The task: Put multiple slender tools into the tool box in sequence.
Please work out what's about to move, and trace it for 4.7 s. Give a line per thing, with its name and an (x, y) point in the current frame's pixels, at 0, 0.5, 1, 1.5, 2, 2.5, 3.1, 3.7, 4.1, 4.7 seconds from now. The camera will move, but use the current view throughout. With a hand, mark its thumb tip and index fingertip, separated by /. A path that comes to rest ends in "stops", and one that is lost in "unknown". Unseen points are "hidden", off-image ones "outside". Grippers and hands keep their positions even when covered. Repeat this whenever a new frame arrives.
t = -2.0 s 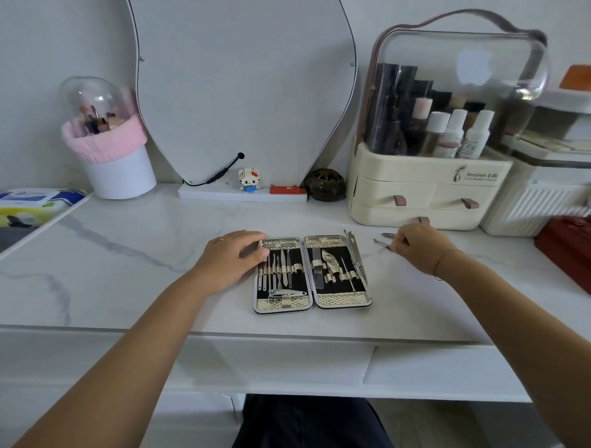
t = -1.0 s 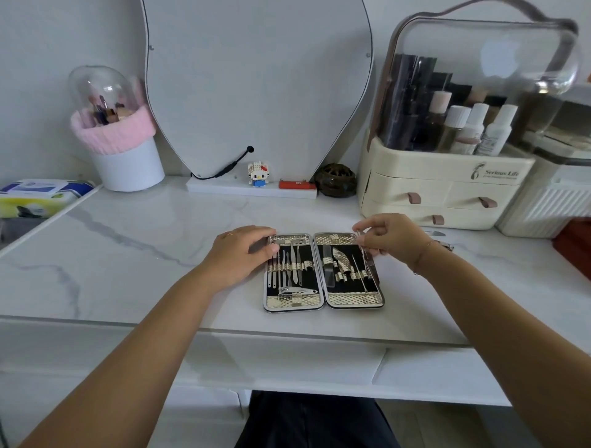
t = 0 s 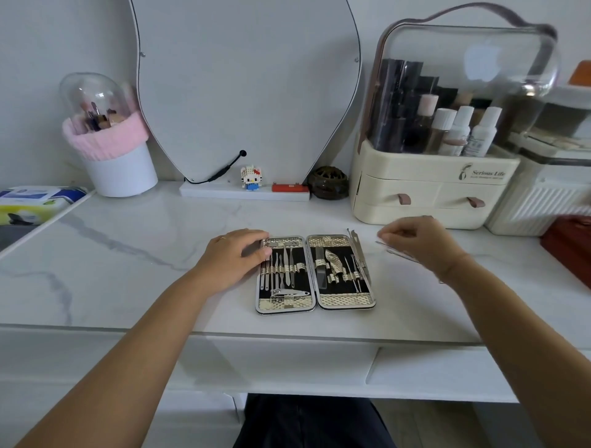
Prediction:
thin metal pick: hidden (395, 247) (389, 247) (368, 243) (352, 260) (356, 265) (359, 273) stops
thin metal pick: hidden hidden hidden hidden hidden hidden (398, 250) (397, 248) (393, 239) (357, 253)
right hand: (381, 237)/(377, 237) (396, 250)/(401, 248) (391, 244)/(408, 252) (361, 227)/(356, 222) (345, 236)/(348, 239) (344, 240)/(348, 244) (398, 220)/(398, 225) (401, 246)/(406, 253) (400, 238)/(404, 248) (352, 245)/(344, 226)

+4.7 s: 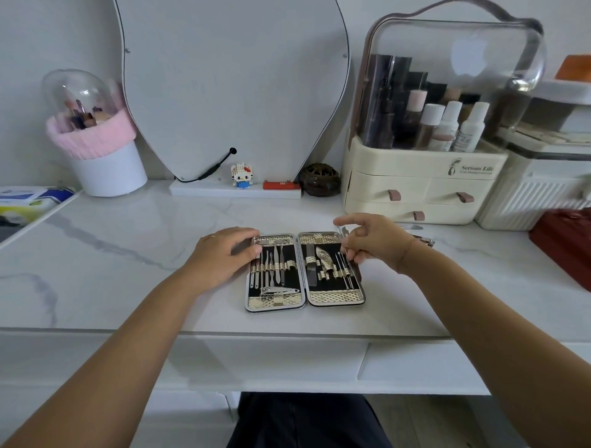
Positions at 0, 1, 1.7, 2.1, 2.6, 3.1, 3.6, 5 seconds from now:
thin metal pick: (347, 249) (348, 259) (351, 270) stops
flat metal cuticle pusher: (404, 254) (404, 254) (404, 254) (403, 255) (391, 249) (291, 237) (276, 240) (283, 248)
right hand: (342, 241)/(335, 223) (342, 242)/(338, 234) (397, 227)/(393, 225) (396, 251)/(397, 256) (395, 246)/(397, 255) (297, 227)/(291, 219) (286, 219)/(282, 215) (285, 226)/(282, 221)

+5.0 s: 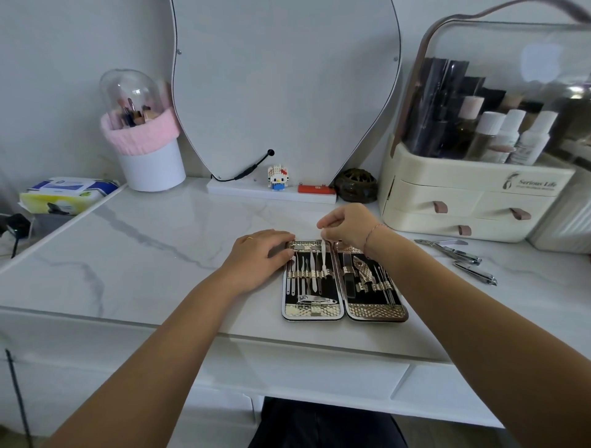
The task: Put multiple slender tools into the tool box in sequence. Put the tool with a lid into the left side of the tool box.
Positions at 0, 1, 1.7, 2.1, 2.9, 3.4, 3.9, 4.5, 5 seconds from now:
flat metal cuticle pusher: (323, 256) (324, 256) (322, 270) (322, 273) stops
silver nail clipper: (476, 273) (476, 273) (476, 273) (476, 273) (479, 276) (383, 256) (353, 226) (353, 237) (350, 247)
left hand: (292, 245)/(296, 233) (291, 245)/(295, 232) (292, 245)/(296, 233) (292, 245)/(296, 234) (291, 246)/(297, 233) (320, 241)/(319, 225) (345, 235)/(352, 230) (335, 230)/(344, 225) (334, 237)/(337, 228)
right hand: (322, 232)/(318, 227) (326, 233)/(323, 231) (319, 236)/(319, 247) (330, 239)/(318, 250) (472, 277)/(477, 272) (375, 258)/(377, 256) (351, 238)/(353, 238) (358, 230)/(360, 227) (364, 236)/(358, 237)

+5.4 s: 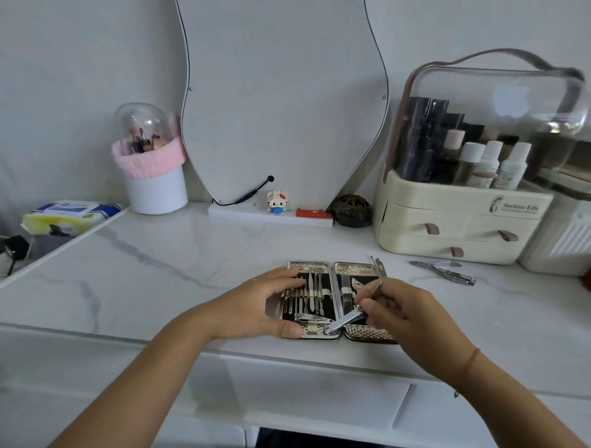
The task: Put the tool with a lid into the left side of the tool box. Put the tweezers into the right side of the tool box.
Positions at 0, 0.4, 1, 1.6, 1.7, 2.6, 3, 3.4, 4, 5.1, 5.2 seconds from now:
silver nail clipper: (346, 321) (339, 327) (322, 331) (323, 328) (322, 327) (315, 326) (316, 325) (315, 326) (308, 327) stops
slim metal tweezers: (375, 267) (375, 267) (375, 267) (375, 267) (375, 267) (375, 267) (375, 267) (375, 267) (375, 267) (393, 264) (405, 269)
left hand: (305, 332)/(308, 276) (306, 337)/(308, 277) (306, 337)/(308, 278) (307, 335)/(308, 279) (307, 335)/(307, 279) (307, 333)/(308, 277) (307, 335)/(309, 278) (307, 334)/(308, 278) (308, 266)/(308, 253) (310, 260)/(313, 258) (310, 260)/(313, 258)
right hand: (362, 301)/(357, 304) (356, 310)/(355, 319) (340, 331)/(338, 337) (340, 328)/(346, 322) (337, 328)/(343, 321) (323, 325)/(315, 314) (332, 327)/(329, 323) (329, 328)/(322, 322) (404, 265)/(401, 266) (389, 258)/(399, 270) (387, 246)/(393, 261)

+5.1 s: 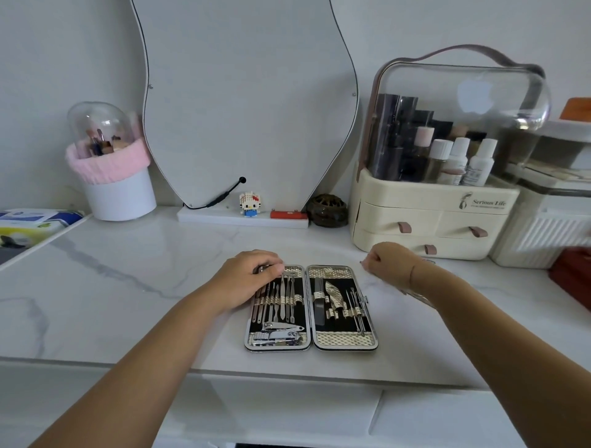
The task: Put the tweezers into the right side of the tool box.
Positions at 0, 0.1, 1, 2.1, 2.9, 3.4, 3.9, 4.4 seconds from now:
long flat metal nail file: (409, 293) (409, 293) (409, 293) (409, 293) (406, 293) (405, 293) (388, 273) (298, 266)
slim metal tweezers: (366, 265) (377, 270) (328, 286) (328, 300) (332, 309) stops
right hand: (363, 259)/(373, 271) (360, 247)/(366, 262) (325, 262)/(326, 260) (322, 246)/(322, 274) (334, 246)/(333, 264) (395, 287)/(409, 290) (384, 266)/(382, 259) (303, 257)/(300, 232)

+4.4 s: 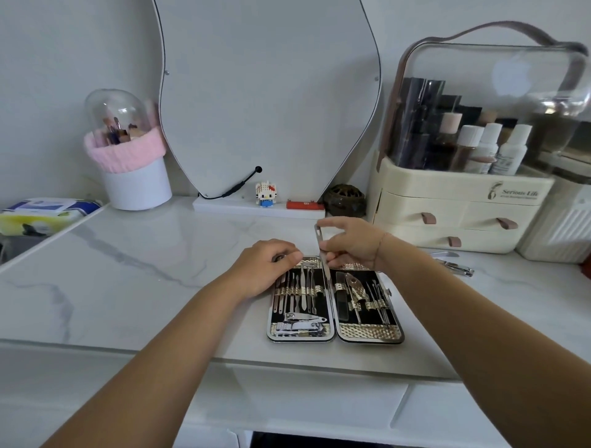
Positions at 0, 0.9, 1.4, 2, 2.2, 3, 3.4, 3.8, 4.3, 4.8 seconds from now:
long flat metal nail file: (323, 256) (320, 271) (317, 283) (318, 282) (319, 283) (318, 287) stops
right hand: (322, 248)/(318, 222) (315, 251)/(311, 244) (308, 256)/(305, 252) (312, 257)/(308, 251) (313, 257)/(310, 251) (309, 257)/(306, 252) (311, 252)/(308, 252) (303, 243)/(316, 257) (310, 252)/(329, 255) (306, 251)/(315, 255)

